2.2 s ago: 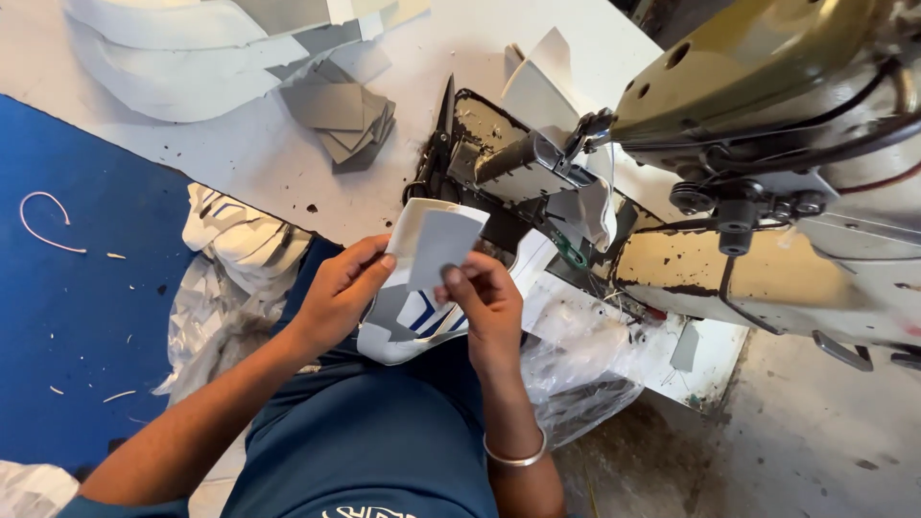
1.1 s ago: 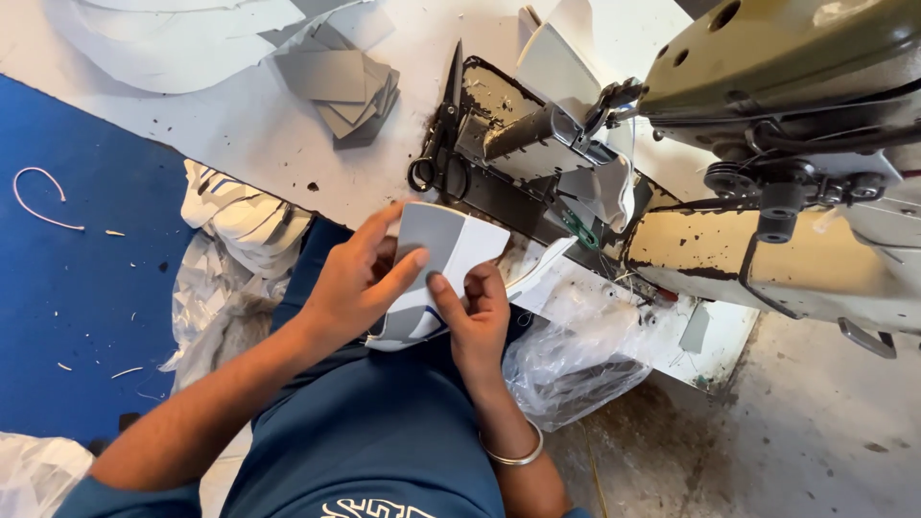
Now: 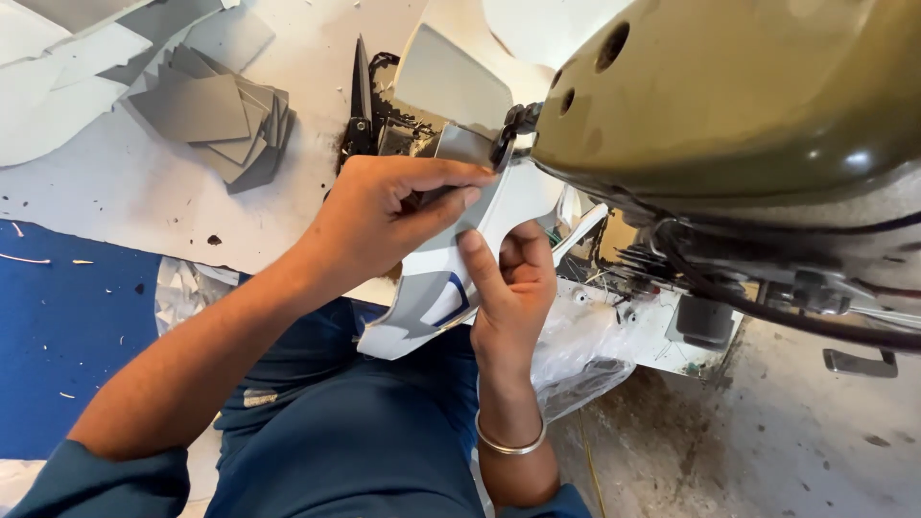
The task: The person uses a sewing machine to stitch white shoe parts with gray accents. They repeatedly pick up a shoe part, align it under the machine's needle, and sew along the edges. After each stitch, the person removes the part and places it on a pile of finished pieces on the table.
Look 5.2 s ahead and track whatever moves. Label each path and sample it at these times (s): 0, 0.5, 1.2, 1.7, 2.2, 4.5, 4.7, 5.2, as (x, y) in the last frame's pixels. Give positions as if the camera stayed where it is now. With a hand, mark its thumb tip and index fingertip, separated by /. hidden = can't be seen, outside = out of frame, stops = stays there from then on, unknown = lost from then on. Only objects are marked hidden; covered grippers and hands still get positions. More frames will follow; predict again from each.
black scissors: (360, 122) (360, 122) (360, 122) (360, 122) (354, 152) (351, 160) stops
white shoe upper with gray accents: (482, 79) (482, 79) (482, 79) (482, 79) outside hidden (46, 82) (46, 82)
white shoe upper with gray accents: (458, 252) (456, 229) (503, 168) (494, 101) (508, 128) stops
gray accent patch: (463, 158) (466, 128) (455, 105) (443, 86) (448, 94) stops
gray accent patch: hidden hidden hidden hidden hidden (159, 97) (295, 256) (409, 332)
left hand: (465, 203)/(489, 175) (461, 190)/(482, 136) (481, 177)/(501, 108) (482, 135)/(471, 52) outside (171, 126)/(158, 91) (265, 271)/(273, 243) unknown
right hand: (471, 239)/(490, 214) (474, 243)/(531, 197) (539, 190)/(568, 153) (565, 166)/(598, 140) (345, 205)/(377, 194) outside (310, 432)/(344, 379) (417, 345)/(398, 338)

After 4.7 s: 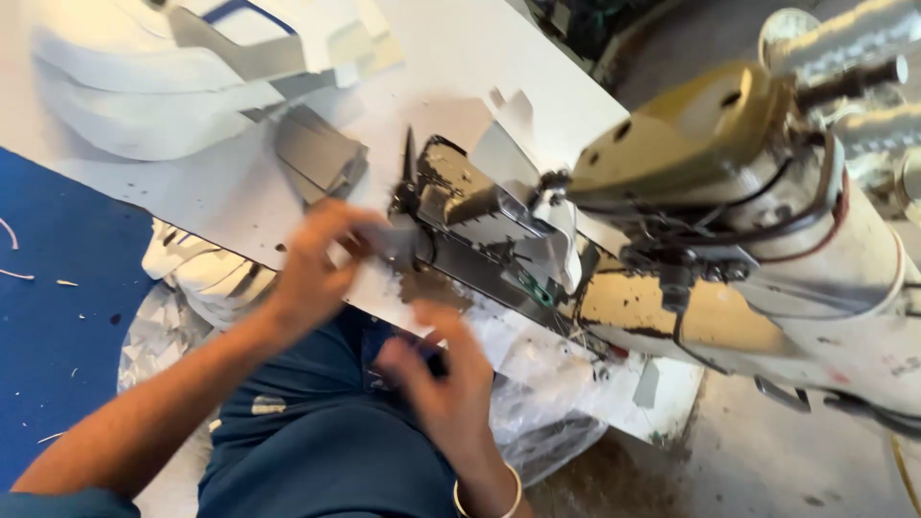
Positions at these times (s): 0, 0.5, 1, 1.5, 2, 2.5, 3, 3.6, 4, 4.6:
white shoe upper with gray accents: hidden hidden (227, 8) (404, 311) (398, 334) (402, 330) (416, 350) (477, 321) (486, 279) (487, 260)
gray accent patch: (389, 239) (442, 319) (457, 330) (536, 331) (406, 286) (402, 284) (408, 313) (487, 269) (500, 213) (505, 191)
right hand: (399, 345)/(433, 305) (450, 326)/(430, 326) (467, 339)/(458, 329) (534, 347)/(534, 343) (415, 313)/(420, 291) (411, 313)/(448, 287) (416, 354)/(436, 332) (483, 318)/(506, 297) (500, 270)/(519, 252) (503, 264)/(536, 244)

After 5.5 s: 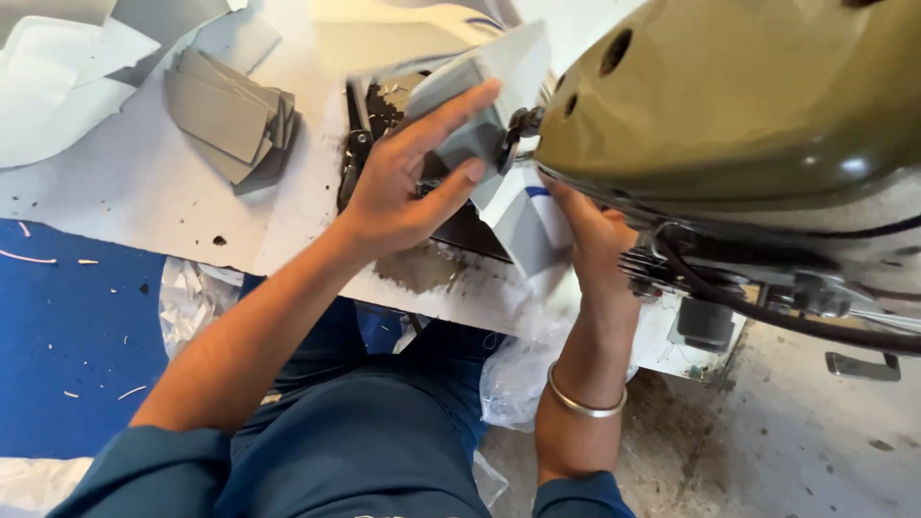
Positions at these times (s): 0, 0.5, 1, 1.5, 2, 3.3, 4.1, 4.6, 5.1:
black scissors: (358, 144) (358, 144) (357, 161) (397, 168) (381, 160) (393, 144) stops
white shoe upper with gray accents: (417, 32) (417, 32) outside outside hidden (67, 43) stops
white shoe upper with gray accents: (504, 165) (493, 102) (508, 97) stops
white shoe upper with gray accents: hidden hidden hidden hidden hidden hidden (348, 325) (354, 350) (351, 342)
gray accent patch: (377, 46) (377, 46) (362, 59) hidden hidden hidden hidden hidden hidden
gray accent patch: (449, 108) (443, 89) (453, 63) stops
gray accent patch: hidden hidden hidden hidden hidden (407, 312) (556, 295) (352, 290) (346, 282)
left hand: (485, 174)/(496, 96) (478, 139)/(457, 50) outside (363, 7)/outside unknown
right hand: (553, 175)/(571, 142) (564, 152)/(597, 128) (351, 211)/(385, 195) (351, 224)/(376, 220) (347, 198)/(374, 216) (405, 321)/(407, 309) (558, 320)/(564, 313) (372, 321)/(375, 293) (350, 318)/(369, 287)

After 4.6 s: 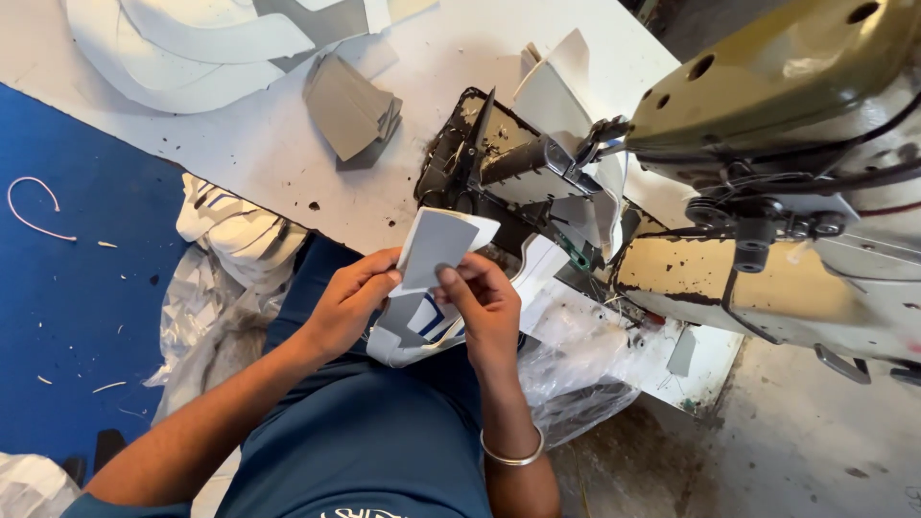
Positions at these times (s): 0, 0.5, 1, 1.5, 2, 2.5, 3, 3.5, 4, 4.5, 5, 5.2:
black scissors: (468, 161) (468, 161) (468, 161) (468, 161) (468, 161) (468, 161) (468, 161) (468, 161) (468, 161) (468, 161) (456, 185) (472, 177)
white shoe upper with gray accents: (578, 137) (578, 137) (578, 137) (578, 137) (578, 137) (578, 137) (578, 137) (578, 137) (578, 137) (578, 137) (536, 23) outside
white shoe upper with gray accents: (424, 302) (426, 293) (439, 298) (457, 307) (520, 288) (534, 225) (538, 207) (545, 202) (583, 162) (581, 126) stops
gray accent patch: (547, 101) (547, 101) (547, 101) (547, 101) (547, 101) (547, 101) (547, 101) (547, 101) (547, 101) (547, 101) (485, 87) (517, 47)
gray accent patch: (436, 250) (432, 244) (437, 259) (446, 273) (522, 244) (546, 162) (548, 145) (562, 127) (552, 118) (543, 106) (551, 103) (551, 103)
left hand: (393, 274)/(415, 254) (412, 279)/(424, 269) (412, 286)/(433, 271) (439, 289)/(449, 267) (526, 263)/(550, 237) (558, 181)/(572, 164) (542, 183)/(560, 152) (555, 156)/(575, 127) (571, 163)/(589, 125) (578, 136)/(587, 88) (519, 24)/outside (550, 13)/outside
right hand: (450, 275)/(451, 257) (436, 269)/(450, 251) (445, 291)/(453, 275) (453, 313)/(468, 303) (508, 291)/(531, 292) (538, 221)/(555, 199) (542, 216)/(581, 199) (559, 207)/(588, 182) (601, 183)/(615, 165) (608, 189)/(636, 165) (438, 200)/(467, 196) (454, 218)/(467, 220)

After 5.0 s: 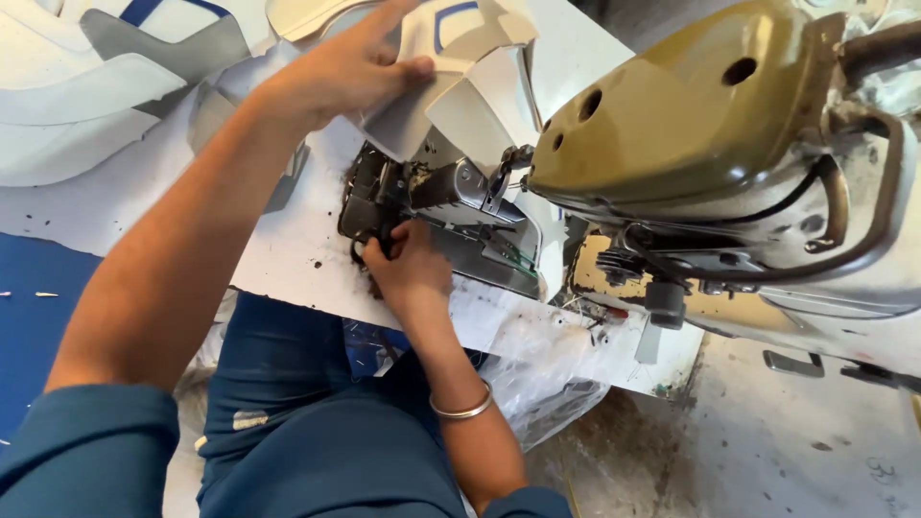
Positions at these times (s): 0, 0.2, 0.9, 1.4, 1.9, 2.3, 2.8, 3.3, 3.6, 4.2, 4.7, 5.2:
black scissors: (389, 223) (405, 212) (398, 203) (401, 188) stops
white shoe upper with gray accents: (439, 50) (449, 25) (412, 34) (115, 95) stops
white shoe upper with gray accents: hidden hidden hidden hidden hidden hidden hidden outside (332, 354) (352, 368) (344, 364) (363, 354)
gray accent patch: (399, 122) (415, 83) hidden hidden hidden hidden hidden hidden hidden hidden hidden hidden
gray accent patch: hidden hidden hidden (240, 151) (278, 215) (322, 279) (378, 316) (426, 332) (510, 340) (390, 316) (354, 295) (359, 300)
left hand: (418, 56)/outside (442, 49)/(446, 17) outside (238, 197)/(260, 155) (264, 221)/(269, 209) (300, 267)/(289, 252) unknown
right hand: (369, 243)/(402, 234) (389, 262)/(406, 258) (372, 227)/(378, 234) (408, 484)/(396, 454) (425, 516)/(433, 509) (330, 304)/(340, 295) (380, 330)/(383, 319) (432, 346)/(429, 335) (513, 356)/(511, 347) (404, 339)/(412, 313) (364, 328)/(373, 296) (372, 340)/(385, 318)

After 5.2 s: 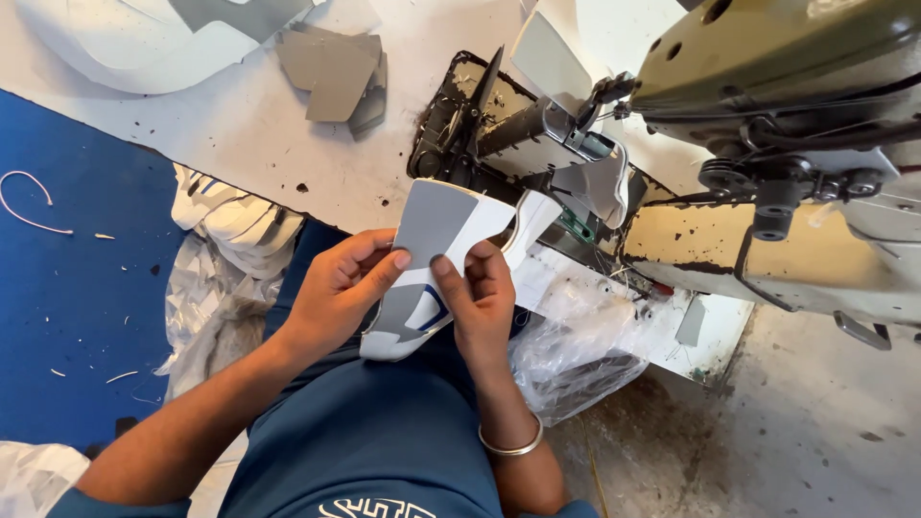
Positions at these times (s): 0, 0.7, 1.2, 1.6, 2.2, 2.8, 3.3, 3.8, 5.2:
black scissors: (469, 122) (469, 122) (469, 122) (469, 122) (469, 122) (469, 122) (469, 122) (466, 132) (458, 141)
white shoe upper with gray accents: (578, 94) (578, 94) (578, 94) (578, 94) (578, 94) (578, 94) (578, 94) outside outside
white shoe upper with gray accents: (435, 273) (497, 298) (525, 225) (523, 216) (526, 192) (568, 155) (554, 111) (576, 103) (576, 103)
gray accent patch: (433, 223) (498, 260) (540, 153) (541, 139) (547, 108) (537, 97) (518, 88) (541, 88) (541, 88)
left hand: (399, 259)/(416, 240) (502, 282)/(534, 252) (551, 171)/(573, 148) (554, 160)/(577, 142) (556, 141)/(572, 101) (573, 142)/(595, 91) (576, 113)/(580, 61) outside outside
right hand: (441, 264)/(453, 247) (497, 309)/(524, 280) (549, 209)/(564, 175) (548, 198)/(569, 175) (552, 197)/(582, 171) (609, 167)/(623, 149) (603, 177)/(628, 147) (445, 164)/(473, 164) (439, 173)/(458, 186)

